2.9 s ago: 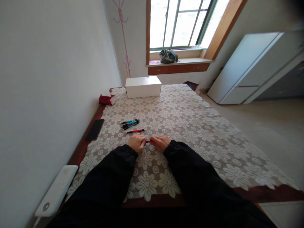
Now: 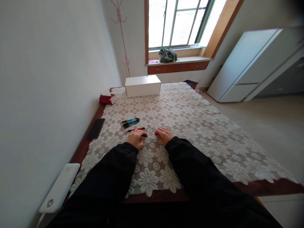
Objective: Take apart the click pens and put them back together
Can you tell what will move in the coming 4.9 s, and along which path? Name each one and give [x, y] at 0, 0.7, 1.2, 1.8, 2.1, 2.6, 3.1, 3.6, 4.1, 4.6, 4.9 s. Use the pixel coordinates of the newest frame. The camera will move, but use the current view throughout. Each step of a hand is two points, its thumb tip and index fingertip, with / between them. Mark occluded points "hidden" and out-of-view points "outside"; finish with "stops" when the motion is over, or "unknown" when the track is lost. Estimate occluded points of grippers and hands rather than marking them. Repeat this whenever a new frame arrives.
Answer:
red click pen (barrel): [156, 134] [158, 133] [158, 133] [165, 131] [166, 131] [166, 131] [166, 131] [162, 132] [159, 134] [159, 133] [163, 130]
left hand: [143, 139]/[147, 137] [142, 138]/[145, 136] [141, 138]/[144, 136] [144, 135]/[146, 138] [145, 135]/[146, 138] [142, 135]/[144, 136] [147, 140]/[147, 140] [144, 139]/[145, 138] [141, 135]/[144, 133] [140, 133]/[141, 132] [142, 135]/[143, 135]
right hand: [157, 135]/[156, 137] [157, 135]/[157, 136] [158, 135]/[157, 136] [158, 134]/[156, 136] [157, 136]/[150, 135] [159, 136]/[151, 137] [157, 137]/[152, 137] [161, 132]/[158, 131] [159, 133]/[157, 134] [160, 132]/[158, 134] [164, 131]/[163, 132]

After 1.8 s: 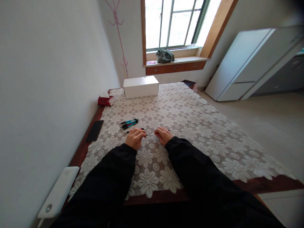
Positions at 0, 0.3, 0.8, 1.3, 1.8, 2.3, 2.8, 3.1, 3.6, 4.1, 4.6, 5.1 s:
red click pen (barrel): [164, 131] [165, 131] [165, 131] [165, 131] [161, 132] [158, 133] [158, 133] [162, 130] [160, 132] [163, 129] [162, 131] [159, 134]
left hand: [143, 135]/[146, 138] [144, 135]/[146, 138] [141, 135]/[143, 136] [146, 141]/[146, 140] [143, 139]/[144, 139] [140, 135]/[143, 133] [139, 134]/[140, 132] [142, 135]/[143, 135] [142, 137]/[143, 134] [142, 137]/[144, 135] [141, 136]/[143, 135] [144, 142]/[146, 140]
right hand: [157, 134]/[155, 136] [157, 136]/[149, 135] [158, 136]/[151, 137] [156, 137]/[152, 137] [160, 132]/[157, 131] [158, 133]/[157, 134] [159, 132]/[157, 134] [163, 130]/[162, 131] [158, 135]/[158, 135] [164, 130]/[162, 130] [163, 130]/[161, 132] [157, 137]/[157, 137]

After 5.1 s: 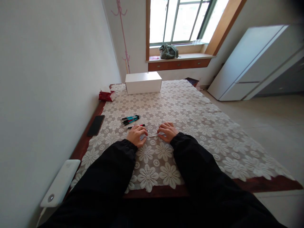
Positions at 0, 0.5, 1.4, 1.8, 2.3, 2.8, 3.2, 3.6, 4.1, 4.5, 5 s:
thin white ink refill: [152, 136] [152, 137] [154, 126] [149, 123] [148, 125] [152, 125] [153, 125] [152, 128] stops

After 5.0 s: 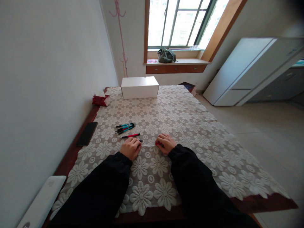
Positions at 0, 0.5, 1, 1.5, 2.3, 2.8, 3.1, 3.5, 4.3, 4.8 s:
red click pen (barrel): [158, 143] [158, 143] [157, 143] [157, 144] [151, 146] [151, 144] [151, 145] [152, 144] [152, 144] [159, 139]
right hand: [157, 144]/[156, 145] [157, 145]/[156, 144] [157, 145]/[155, 146] [156, 146]/[155, 146] [150, 148]/[149, 148] [151, 145]/[149, 145] [150, 146]/[148, 146] [150, 146]/[149, 146] [150, 145]/[149, 145] [160, 140]/[158, 141]

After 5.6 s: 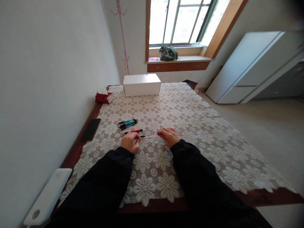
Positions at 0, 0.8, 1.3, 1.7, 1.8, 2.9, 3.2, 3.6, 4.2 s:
red click pen (barrel): [160, 134] [159, 138] [160, 138] [160, 138] [159, 138] [160, 137] [158, 138] [160, 137] [157, 139]
left hand: [139, 139]/[139, 140] [141, 143]/[141, 143] [141, 140]/[142, 140] [144, 142]/[144, 142] [143, 141]/[143, 142] [141, 139]/[141, 140] [141, 139]/[142, 140] [140, 141]/[141, 141] [149, 145]/[149, 143]
right hand: [160, 135]/[158, 135] [159, 141]/[157, 140] [158, 138]/[156, 139] [158, 136]/[157, 137] [157, 136]/[158, 137] [157, 138]/[156, 138] [156, 139]/[155, 139] [158, 137]/[157, 138] [156, 140]/[154, 141]

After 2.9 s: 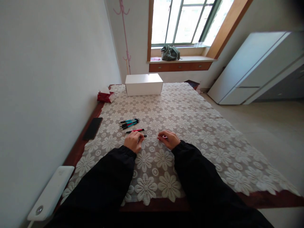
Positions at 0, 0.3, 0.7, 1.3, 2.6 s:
red click pen (barrel): [161, 137] [160, 138] [162, 137] [159, 139] [153, 141]
left hand: [143, 139]/[143, 140] [143, 139]/[143, 140] [142, 140]/[142, 141] [150, 145]/[150, 143] [150, 143]/[149, 142]
right hand: [158, 138]/[158, 138] [157, 139]/[157, 139] [160, 137]/[158, 138] [157, 140]/[156, 141] [153, 144]/[151, 141]

